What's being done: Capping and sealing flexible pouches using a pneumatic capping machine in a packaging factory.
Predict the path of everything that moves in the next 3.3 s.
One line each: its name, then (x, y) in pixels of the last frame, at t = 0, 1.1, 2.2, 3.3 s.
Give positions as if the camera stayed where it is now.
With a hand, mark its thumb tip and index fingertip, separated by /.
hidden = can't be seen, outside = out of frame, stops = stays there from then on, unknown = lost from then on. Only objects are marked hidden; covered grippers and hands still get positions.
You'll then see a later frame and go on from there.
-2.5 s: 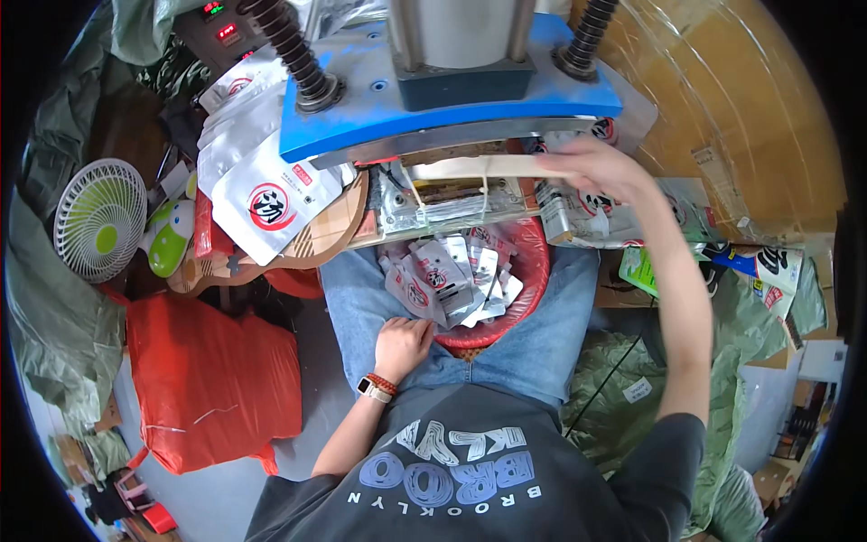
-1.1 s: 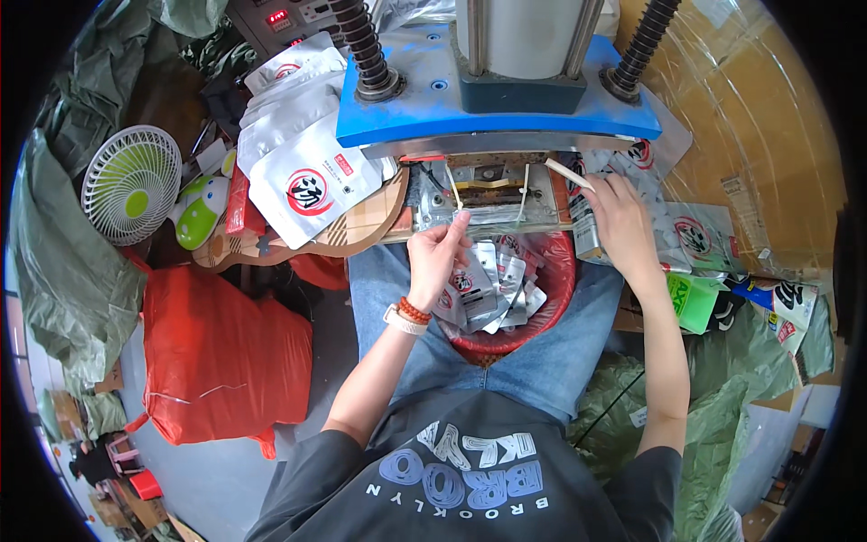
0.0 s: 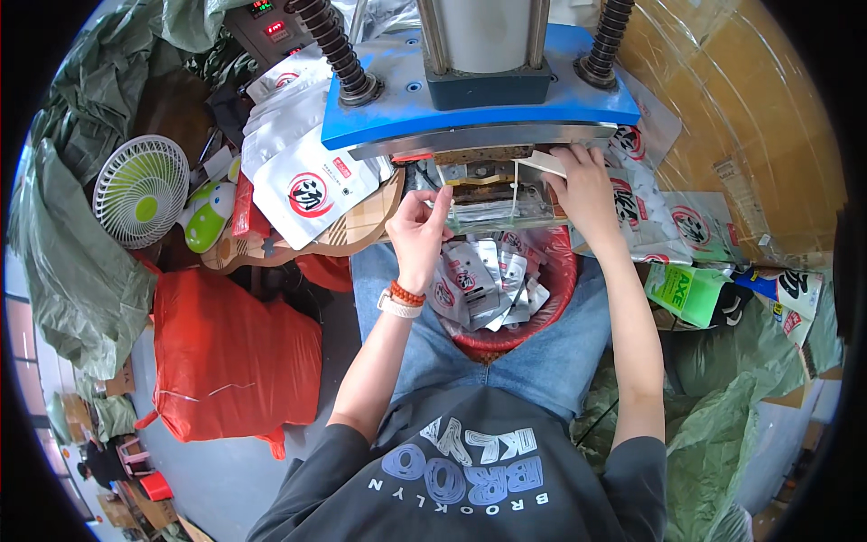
silver pouch with red logo: (313, 187) (313, 187) (311, 188) (389, 267)
left hand: (447, 193)/(441, 202) (394, 204)/(389, 196) (393, 187)/(358, 136) (382, 300)/(394, 277)
right hand: (551, 177)/(555, 151) (542, 146)/(551, 137) (611, 188)/(615, 161) (513, 306)/(512, 284)

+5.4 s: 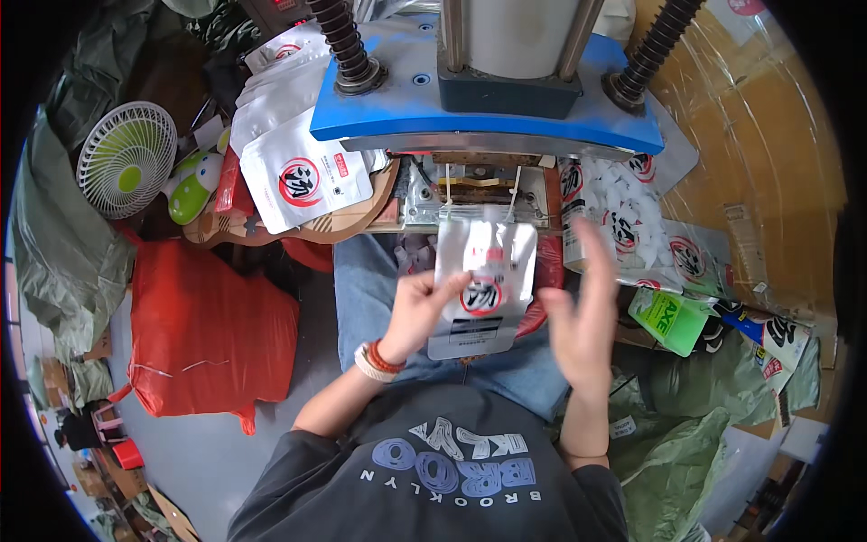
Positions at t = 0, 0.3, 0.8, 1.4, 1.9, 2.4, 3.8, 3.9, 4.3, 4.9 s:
silver pouch with red logo: (482, 287) (480, 247) (482, 249) (482, 249) hidden hidden hidden hidden hidden hidden
silver pouch with red logo: (305, 176) (305, 176) (336, 235) (469, 315) (479, 295) (475, 248) (475, 248) hidden hidden hidden
silver pouch with red logo: hidden hidden (305, 172) (305, 172) (305, 172) (305, 172) (458, 341) (471, 298) (479, 246) (481, 247)
silver pouch with red logo: hidden hidden hidden hidden hidden hidden (310, 177) (310, 177) (310, 177) (345, 241)
white plastic spout cap: hidden hidden (650, 258) (512, 310) (496, 228) hidden hidden hidden hidden hidden
white plastic spout cap: hidden hidden hidden hidden hidden hidden (520, 339) (518, 279) hidden hidden
left hand: (464, 283)/(469, 289) (464, 227)/(465, 222) (332, 260)/(340, 238) (461, 323)/(472, 309) (474, 283)/(477, 287) (396, 196)/(361, 158) (443, 338)/(450, 321) (464, 313)/(467, 306) (466, 218)/(470, 223) (327, 271)/(338, 246)
right hand: (549, 281)/(573, 235) (601, 241)/(603, 231) (625, 265)/(642, 241) (508, 336)/(517, 299) (567, 310)/(594, 261) (604, 270)/(606, 256) (501, 353)/(519, 321) (518, 305)/(540, 267) (612, 243)/(624, 228) (656, 280)/(669, 253)

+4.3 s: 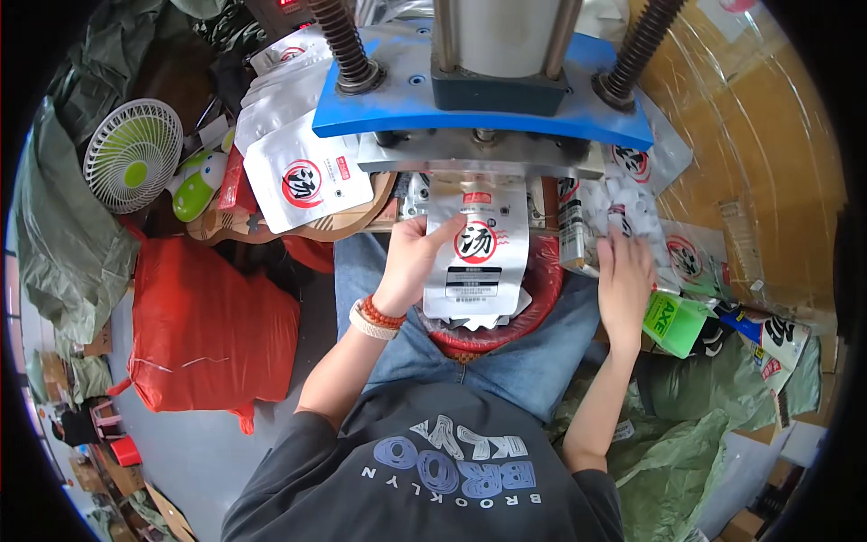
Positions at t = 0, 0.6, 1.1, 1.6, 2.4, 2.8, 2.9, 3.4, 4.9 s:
silver pouch with red logo: (308, 176) (343, 240) (434, 352) (476, 241) (471, 253) (471, 253) hidden hidden hidden
silver pouch with red logo: hidden (306, 172) (306, 172) (306, 172) (354, 250) (465, 297) (475, 279) (476, 248) hidden
silver pouch with red logo: hidden hidden hidden hidden (303, 170) (303, 170) (303, 170) (303, 170) (474, 253)
white plastic spout cap: hidden (668, 271) (503, 407) hidden hidden hidden hidden hidden hidden
white plastic spout cap: hidden hidden hidden hidden (524, 311) (505, 286) (487, 206) hidden hidden
left hand: (462, 220)/(466, 225) (327, 272)/(337, 247) (427, 366)/(437, 350) (464, 224)/(472, 225) (344, 284)/(354, 261) (452, 316)/(455, 305) (455, 272)/(458, 273) (384, 208)/(342, 164) (458, 217)/(463, 214)
right hand: (607, 244)/(619, 230) (650, 278)/(663, 252) (470, 419)/(481, 366) (598, 242)/(607, 228) (498, 320)/(522, 293) (488, 337)/(522, 277) (533, 301)/(582, 242) (590, 261)/(599, 250) (509, 411)/(515, 406)

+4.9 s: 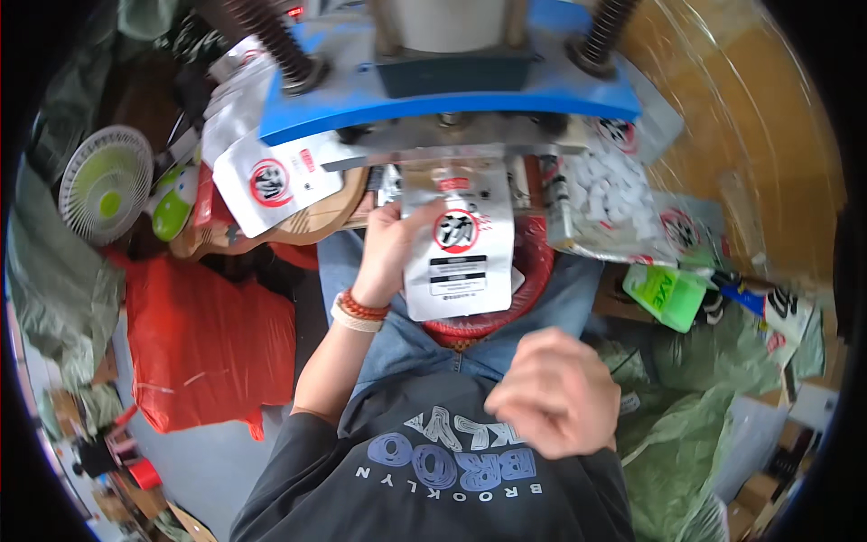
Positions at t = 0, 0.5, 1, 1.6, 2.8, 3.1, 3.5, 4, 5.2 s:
silver pouch with red logo: (457, 238) (458, 261) stops
silver pouch with red logo: (275, 178) (251, 191) hidden hidden hidden hidden hidden (280, 194) (438, 324)
white plastic spout cap: hidden hidden hidden hidden hidden hidden hidden (565, 203) (494, 330)
left hand: (432, 205)/(438, 202) (305, 135)/(283, 116) (350, 139)/(317, 114) (365, 143)/(343, 122) (341, 140)/(325, 117) (321, 137)/(297, 122) (340, 163)/(322, 146) (299, 232)/(304, 209) (451, 343)/(458, 325)
right hand: (497, 414)/(504, 408) (586, 539)/(593, 538) (570, 165)/(584, 148) (558, 171)/(562, 158) (550, 161)/(559, 150) (543, 161)/(551, 151) (563, 160)/(576, 153) (559, 216)/(581, 200) (480, 346)/(490, 309)

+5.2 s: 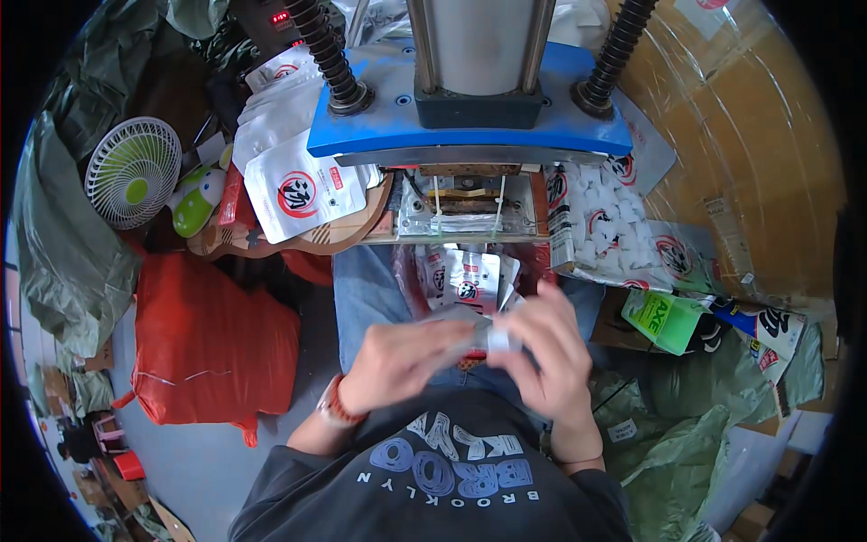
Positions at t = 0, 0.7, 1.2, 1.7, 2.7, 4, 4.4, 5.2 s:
silver pouch with red logo: (450, 332) (466, 254) (466, 254) hidden hidden hidden hidden hidden
silver pouch with red logo: (303, 190) (303, 190) (372, 263) (437, 322) (458, 309) (464, 256) (464, 256) hidden
silver pouch with red logo: hidden hidden (303, 190) (303, 190) (303, 190) (334, 246) (427, 337) (463, 253)
white plastic spout cap: hidden hidden (500, 306) (505, 363) (528, 321) hidden (469, 201) hidden
white plastic spout cap: hidden hidden hidden hidden hidden (564, 311) (496, 369) hidden
left hand: (459, 353)/(467, 336) (392, 225)/(355, 191) (352, 303)/(367, 282) (420, 335)/(429, 320) (419, 325)/(445, 305) (333, 273)/(340, 253) (425, 346)/(433, 326) (384, 229)/(329, 180)
right hand: (486, 355)/(498, 321) (595, 264)/(599, 247) (491, 318)/(508, 304) (485, 385)/(528, 380) (524, 333)/(537, 314) (555, 305)/(583, 277) (467, 387)/(497, 340) (587, 273)/(591, 258)

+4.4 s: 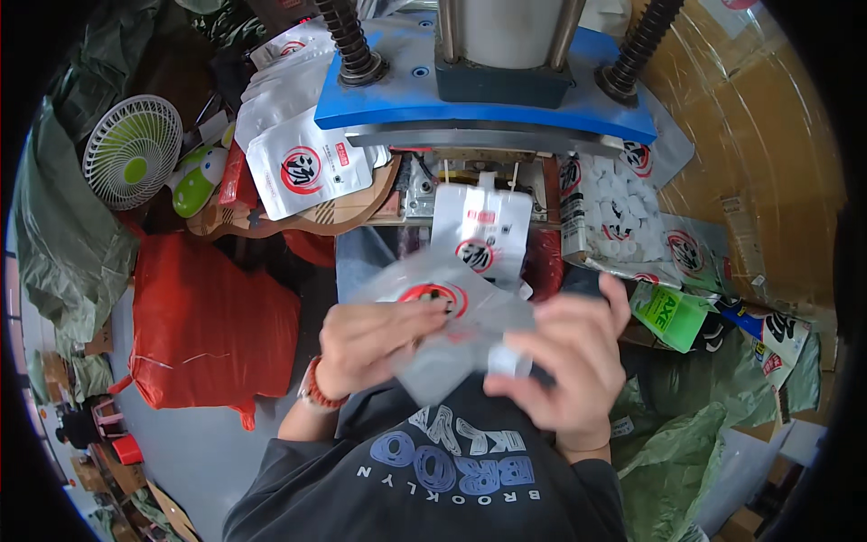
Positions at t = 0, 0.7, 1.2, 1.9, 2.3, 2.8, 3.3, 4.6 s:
silver pouch with red logo: (440, 322) (478, 235) (478, 235) hidden hidden hidden hidden hidden
silver pouch with red logo: (308, 164) (308, 164) (390, 256) (479, 238) (477, 234) (477, 234) hidden hidden
silver pouch with red logo: hidden hidden (309, 165) (309, 165) (326, 197) (430, 338) (478, 237) (451, 257)
silver pouch with red logo: hidden hidden hidden hidden (306, 160) (306, 160) (306, 160) (471, 287)
white plastic spout cap: hidden hidden hidden hidden (616, 253) (492, 406) hidden hidden
left hand: (432, 331)/(441, 311) (391, 209)/(336, 157) (368, 281)/(386, 263) (472, 208)/(479, 206) (358, 236)/(336, 192) (415, 336)/(431, 322) (475, 213)/(482, 212) (461, 307)/(469, 295)
right hand: (477, 377)/(511, 328) (598, 264)/(603, 249) (480, 332)/(500, 298) (607, 250)/(625, 234) (605, 267)/(615, 248) (476, 397)/(483, 373) (604, 234)/(615, 220) (508, 294)/(519, 269)

